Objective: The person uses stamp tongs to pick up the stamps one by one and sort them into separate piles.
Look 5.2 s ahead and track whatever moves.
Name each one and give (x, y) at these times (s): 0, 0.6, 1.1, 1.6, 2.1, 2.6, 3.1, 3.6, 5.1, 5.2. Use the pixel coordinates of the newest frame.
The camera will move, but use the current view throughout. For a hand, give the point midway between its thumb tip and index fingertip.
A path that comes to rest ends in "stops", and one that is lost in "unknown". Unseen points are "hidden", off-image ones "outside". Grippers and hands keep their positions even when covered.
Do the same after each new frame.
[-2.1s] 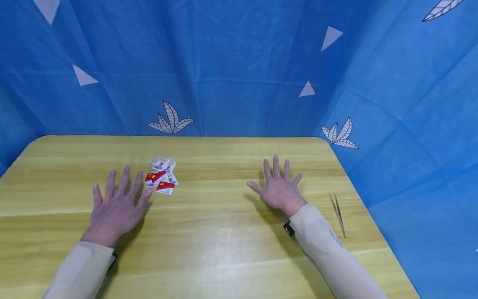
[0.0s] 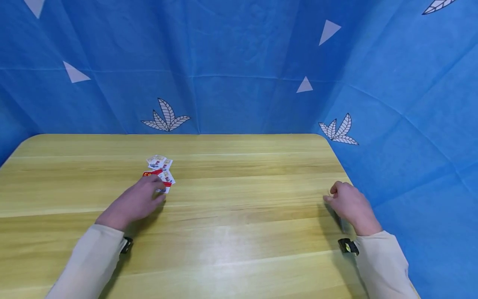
metal stamp tongs: hidden (337, 212) (332, 207) (306, 193) (294, 191) (270, 185) (244, 187) (231, 186) (194, 186) (194, 186)
right hand: (329, 197) (339, 210) (333, 205) (307, 196) (297, 193) (273, 187) (247, 187) (234, 186) (199, 189) (198, 189)

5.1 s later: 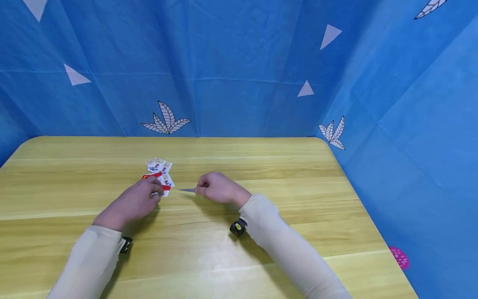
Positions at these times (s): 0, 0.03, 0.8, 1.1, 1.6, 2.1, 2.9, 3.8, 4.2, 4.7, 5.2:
metal stamp tongs: (193, 190) (193, 190) (184, 194) (182, 193) (181, 194) (181, 193) (183, 190) (200, 183) (205, 181) (215, 178) (230, 175)
red and white stamp: (166, 190) (166, 190) (166, 190) (166, 190) (165, 191) (165, 190) (166, 189) (178, 179) (183, 177) (192, 173) (208, 170)
left hand: (166, 195) (166, 195) (167, 195) (166, 195) (166, 196) (165, 196) (166, 189) (158, 182) (158, 185) stops
right hand: (198, 192) (198, 192) (189, 195) (187, 195) (187, 194) (185, 194) (189, 192) (205, 184) (210, 183) (219, 180) (235, 176)

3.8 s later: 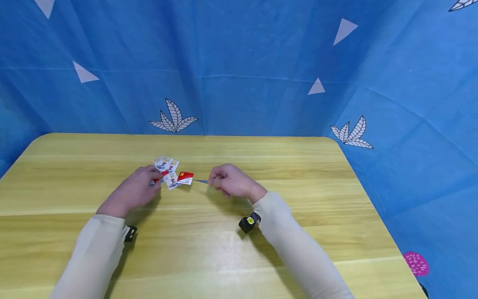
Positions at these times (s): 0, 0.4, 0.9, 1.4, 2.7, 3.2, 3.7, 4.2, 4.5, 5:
metal stamp tongs: (207, 182) (212, 180) (222, 178) (238, 174) (256, 159) (259, 156) stops
red and white stamp: (185, 178) (190, 176) (199, 172) (215, 169) (236, 151) stops
right hand: (212, 183) (217, 182) (226, 179) (243, 176) (261, 162) (263, 159) stops

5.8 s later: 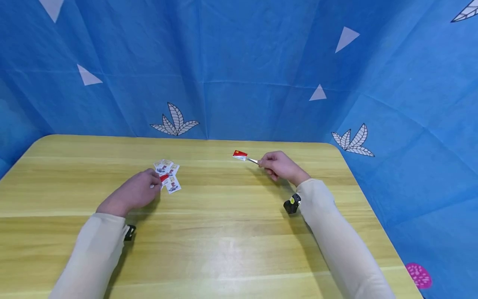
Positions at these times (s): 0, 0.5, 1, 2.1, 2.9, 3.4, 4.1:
metal stamp tongs: (257, 162) (252, 167) (243, 170) (219, 173) (204, 177) (196, 179) (187, 180)
right hand: (260, 165) (255, 169) (247, 172) (225, 176) (209, 178) (200, 179) (192, 181)

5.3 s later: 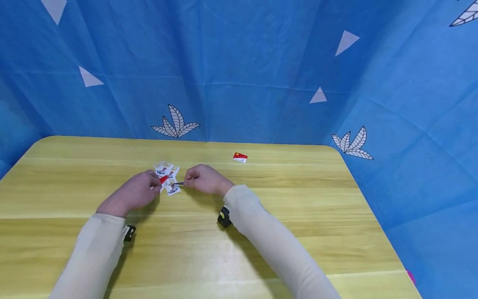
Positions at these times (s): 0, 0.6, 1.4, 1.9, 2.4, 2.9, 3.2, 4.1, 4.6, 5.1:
metal stamp tongs: (183, 184) (183, 183) (200, 175) (212, 173) (220, 171) (227, 170) (233, 169) (249, 165) (254, 165) (260, 166)
red and white stamp: (164, 180) (164, 181) (176, 172) (189, 169) (197, 165) (205, 164) (211, 161) (227, 156) (233, 156) (240, 158)
left hand: (166, 188) (165, 189) (170, 186) (177, 194) stops
right hand: (188, 184) (188, 184) (205, 177) (216, 174) (225, 172) (233, 172) (239, 171) (253, 166) (257, 167) (263, 167)

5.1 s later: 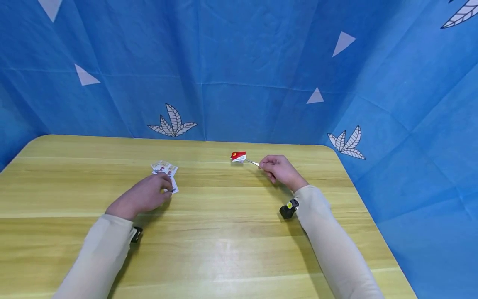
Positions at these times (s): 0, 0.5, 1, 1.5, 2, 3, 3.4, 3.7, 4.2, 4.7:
metal stamp tongs: (258, 165) (262, 164) (267, 165) (267, 165) (265, 162) (245, 173) (236, 175) (227, 177) (219, 178) (213, 182)
right hand: (261, 166) (265, 165) (268, 166) (271, 168) (268, 165) (248, 175) (239, 177) (230, 179) (223, 179) (217, 183)

